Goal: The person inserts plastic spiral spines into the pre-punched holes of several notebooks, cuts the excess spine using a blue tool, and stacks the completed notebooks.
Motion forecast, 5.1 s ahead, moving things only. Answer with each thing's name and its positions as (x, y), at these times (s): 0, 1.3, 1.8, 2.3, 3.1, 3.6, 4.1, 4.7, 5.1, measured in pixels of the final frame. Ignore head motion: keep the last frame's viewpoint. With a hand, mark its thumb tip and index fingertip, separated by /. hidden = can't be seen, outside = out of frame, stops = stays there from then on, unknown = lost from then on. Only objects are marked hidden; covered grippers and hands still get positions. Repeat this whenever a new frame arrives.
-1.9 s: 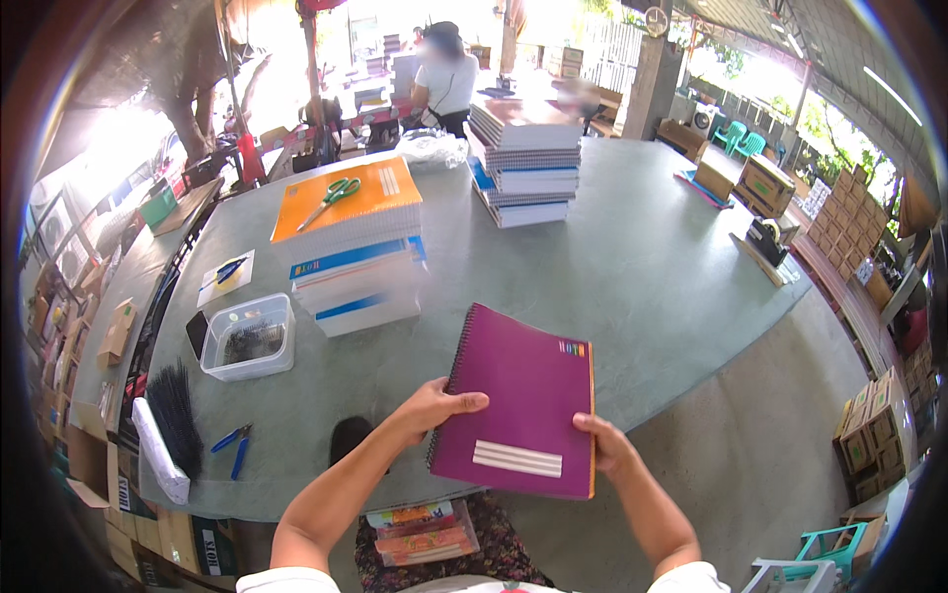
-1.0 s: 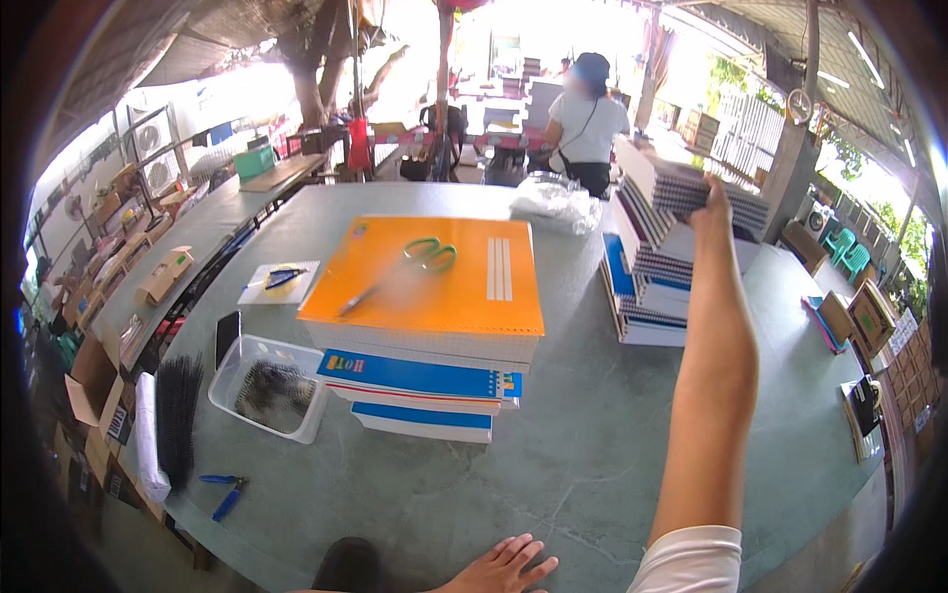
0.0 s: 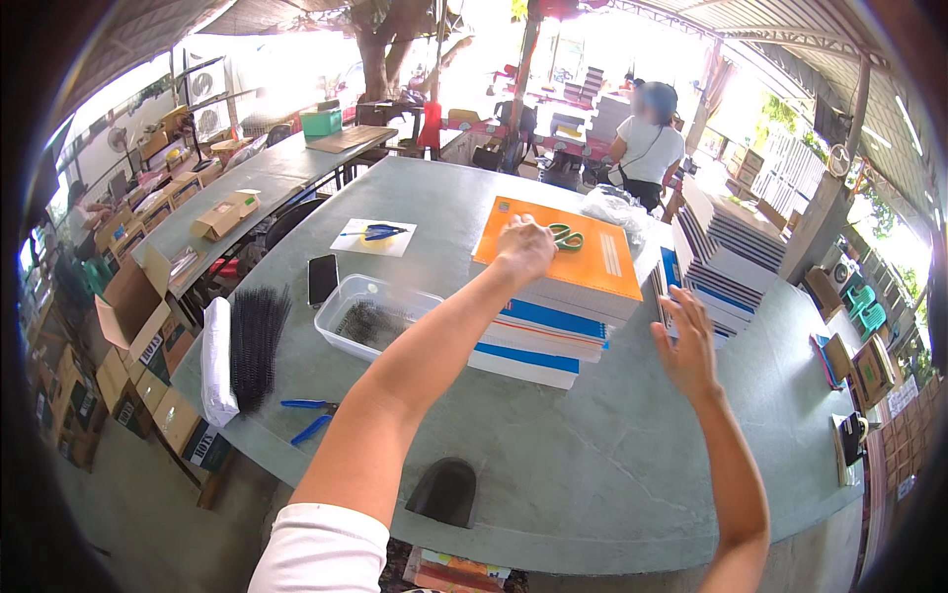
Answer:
green-handled scissors: (551, 237) (489, 407) (530, 286) stops
stack of unbound notebooks with pink cover: (560, 274) (576, 450) (543, 441) (525, 440) (515, 444) stops
bunch of unbound notebooks with orange cover: (563, 249) (575, 440) (542, 429) (527, 426) (524, 428) (524, 428) (527, 428) (489, 470) (487, 514)
black rubber pad: (443, 491) (443, 491) (443, 491) (385, 478) (363, 443) (349, 444) (362, 443) stops
brown notebook: hidden hidden hidden hidden hidden hidden hidden (473, 526) (475, 545)
left hand: (551, 239)/(537, 229) (474, 407)/(478, 414) (511, 296)/(508, 276) (375, 459)/(381, 434) (421, 454)/(440, 438) (389, 444)/(396, 430) (398, 478)/(402, 466) (413, 531)/(406, 496) (417, 547)/(415, 518)
right hand: (665, 317)/(677, 296) (656, 485)/(647, 468) (615, 461)/(604, 451) (600, 456)/(590, 447) (459, 468)/(489, 415) (464, 468)/(451, 438) (475, 452)/(463, 433) (549, 566)/(609, 516) (512, 573)/(522, 555)

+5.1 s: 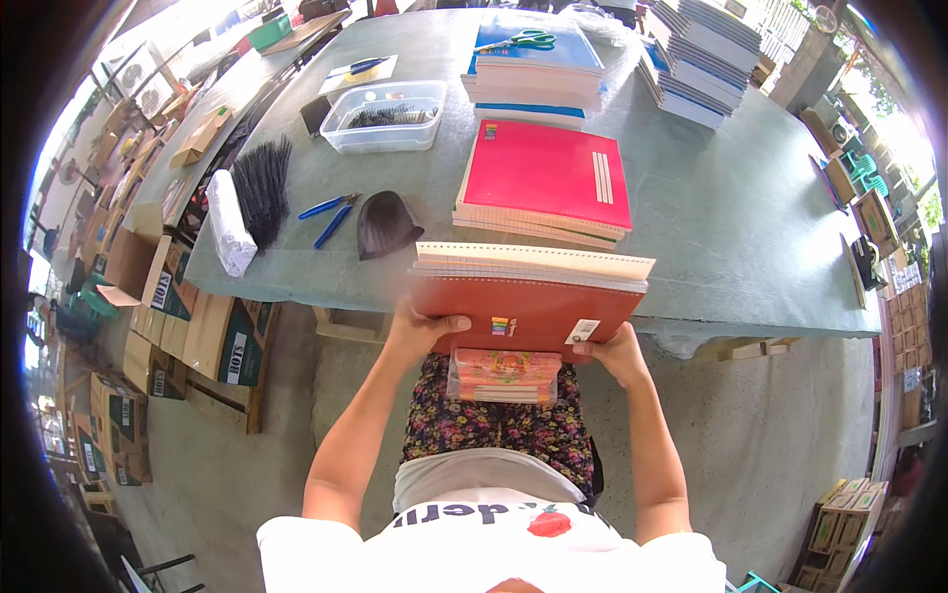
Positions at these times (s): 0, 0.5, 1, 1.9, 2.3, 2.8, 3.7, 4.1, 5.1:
bunch of unbound notebooks with orange cover: (530, 267) (516, 279) (508, 299) (523, 288) stops
black rubber pad: (387, 224) (387, 224) (387, 224) (387, 224) (387, 224) (387, 224) (395, 207) (430, 358) (453, 344)
brown notebook: (526, 313) (512, 324) (505, 334) (517, 343) (517, 337) (514, 336) (510, 332) stops
black plastic spiral coil: hidden hidden (276, 195) (134, 270) (394, 322) (393, 319) (378, 316) (386, 300) (412, 286)
left hand: (466, 324)/(456, 292) (455, 276)/(424, 241) (291, 200)/(285, 205) (112, 252)/(119, 244) (412, 318)/(412, 306) (410, 311)/(405, 300) (375, 214)/(353, 182) (410, 346)/(414, 320) (429, 316)/(438, 297)
right hand: (571, 347)/(575, 324) (610, 280)/(613, 273) (591, 281)/(596, 276) (455, 337)/(444, 316) (447, 303)/(447, 296) (440, 311)/(440, 307) (424, 319)/(417, 300) (494, 318)/(501, 310) (505, 319)/(504, 313)

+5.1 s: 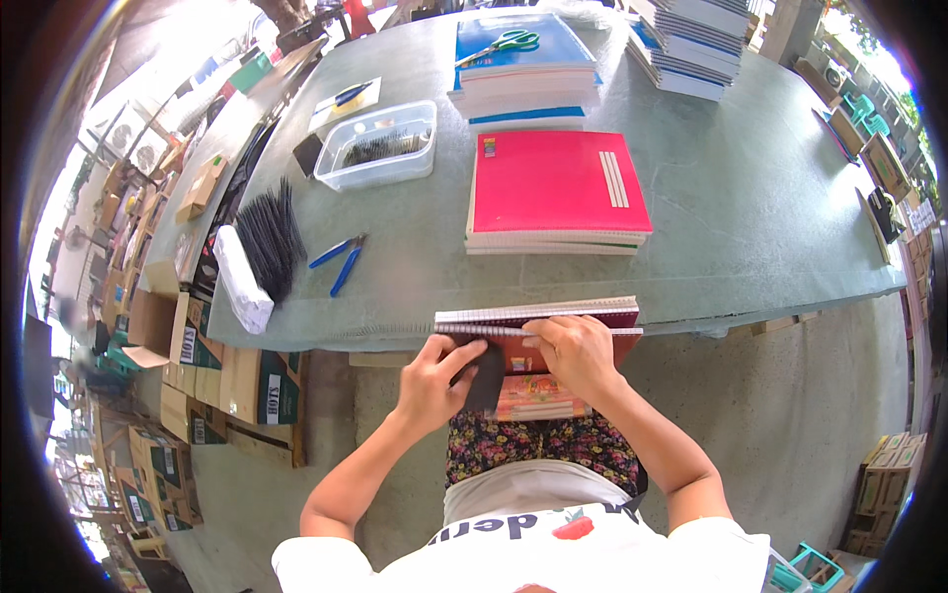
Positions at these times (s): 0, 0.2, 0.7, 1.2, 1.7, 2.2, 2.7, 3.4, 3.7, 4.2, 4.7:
black rubber pad: (483, 378) (487, 360) (512, 347) (543, 365) (570, 388) (595, 352) (516, 215) stops
blue-handled cutters: (342, 259) (342, 259) (342, 259) (342, 259) (342, 259) (342, 259) (342, 259) (342, 259) (359, 304) (423, 354) (427, 385)
brown notebook: (533, 353) (536, 355) (544, 350) (536, 351) (528, 352) (527, 354) (524, 350) (513, 363) (539, 353) stops
black plastic spiral coil: (432, 329) (431, 329) (437, 326) (465, 325) (500, 326) (506, 328) (518, 331) (484, 336) (520, 324) (531, 323) (544, 323)
left hand: (454, 355)/(461, 336) (465, 354)/(472, 330) (497, 352)/(507, 331) (519, 345)/(535, 319) (561, 349)/(578, 325) (587, 320)/(606, 294) (609, 342)/(618, 333) (347, 278)/(345, 228) (364, 322)/(364, 303) (427, 373)/(434, 364) (431, 372)/(451, 382)
right hand: (531, 345)/(530, 338) (534, 347)/(537, 338) (609, 334)/(600, 329) (602, 336)/(594, 333) (625, 317)/(590, 330) (628, 319)/(594, 331) (589, 349)/(587, 350) (559, 346)/(561, 334) (440, 343)/(439, 327) (450, 338)/(428, 332) (447, 340)/(454, 329)

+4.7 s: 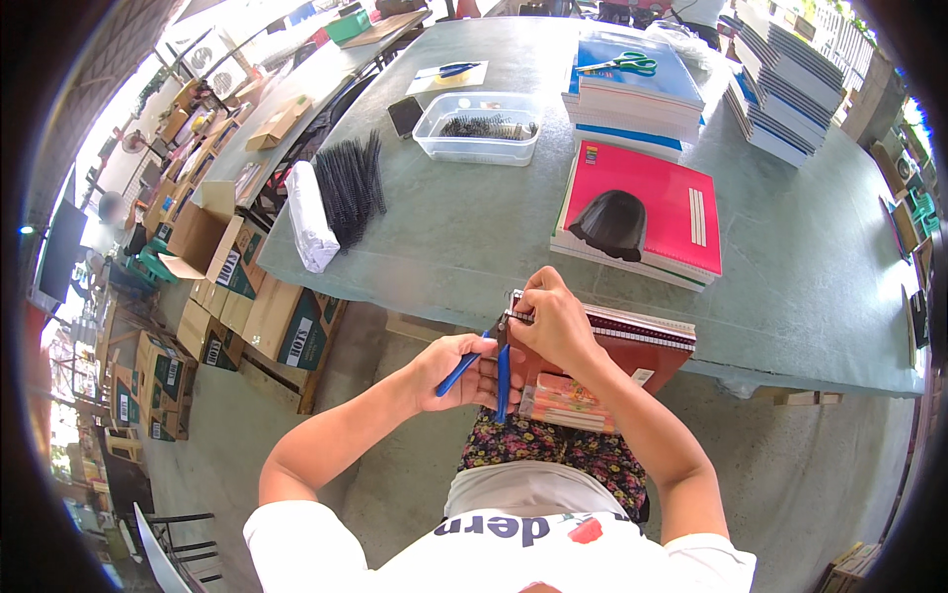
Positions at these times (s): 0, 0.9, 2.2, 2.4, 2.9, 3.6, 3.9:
blue-handled cutters: (486, 360) (444, 124) (444, 221) stops
brown notebook: (600, 360) (743, 318) (793, 324) stops
purple notebook: (634, 334) (634, 334) (600, 366) stops
black plastic spiral coil: (604, 332) (653, 325) (763, 311) stops
black plastic spiral coil: hidden hidden (228, 265) (434, 340) (455, 364) (483, 316) (502, 319)
left hand: (491, 349)/(506, 363) (466, 139)/(446, 134) (227, 242)/(242, 234) (441, 348)/(454, 309) (509, 331)/(506, 325) (499, 310)/(484, 304) (606, 200)/(593, 181)
right hand: (514, 322)/(522, 314) (791, 345)/(801, 325) (532, 354)/(518, 338) (525, 348)/(527, 335) (526, 332)/(521, 319) (523, 325)/(530, 316) (520, 329)/(522, 315)

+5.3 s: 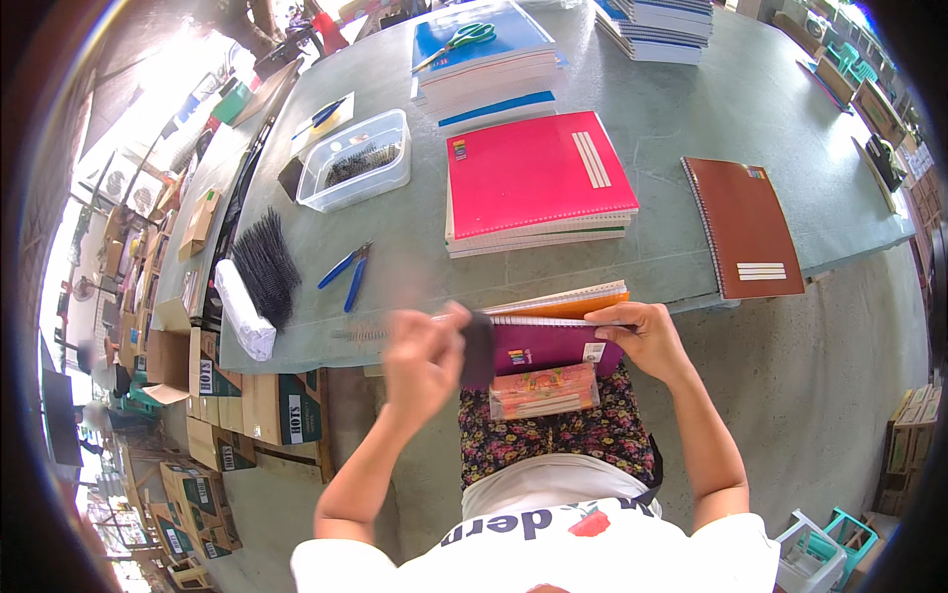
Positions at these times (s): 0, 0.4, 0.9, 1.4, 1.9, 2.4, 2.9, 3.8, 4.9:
black rubber pad: (476, 350) (496, 336) (515, 312) (564, 322) (492, 190) (485, 181) stops
blue-handled cutters: (350, 271) (350, 271) (350, 271) (350, 271) (350, 271) (350, 271) (350, 271) (363, 278) (422, 385)
purple notebook: (539, 348) (542, 348) (549, 350) (548, 343) (519, 348) (503, 346) (507, 346) (537, 345) (538, 345)
black plastic spiral coil: (415, 331) (437, 324) (470, 322) (519, 318) (509, 322) (506, 322) (501, 323) (513, 315) (530, 314)
left hand: (441, 340)/(446, 319) (483, 343)/(500, 322) (528, 346)/(551, 323) (555, 325)/(567, 301) (477, 177)/(486, 145) (614, 332)/(614, 320) (620, 333)/(610, 322) (358, 311)/(351, 283) (427, 375)/(440, 380)
right hand: (599, 335)/(589, 318) (596, 333)/(587, 318) (595, 322)/(592, 314) (623, 293)/(588, 310) (591, 316)/(579, 314) (596, 339)/(597, 341) (608, 336)/(607, 332) (440, 345)/(439, 330) (444, 334)/(440, 324)

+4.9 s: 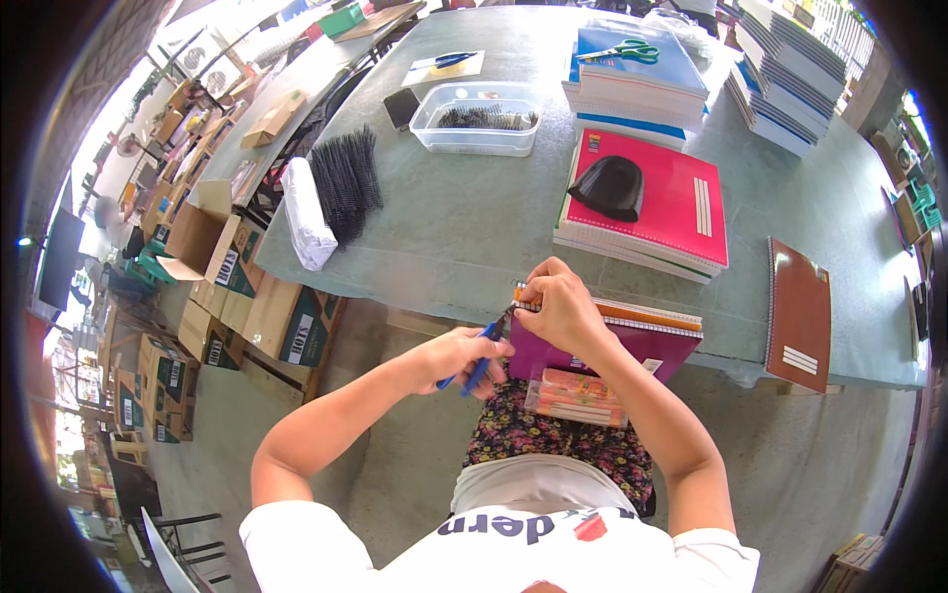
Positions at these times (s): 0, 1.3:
blue-handled cutters: (483, 353) (595, 365)
purple notebook: (604, 353) (642, 369)
black plastic spiral coil: (607, 322) (642, 355)
left hand: (493, 345)/(499, 353) (567, 368)/(588, 349)
right hand: (523, 311)/(521, 300) (733, 315)/(735, 313)

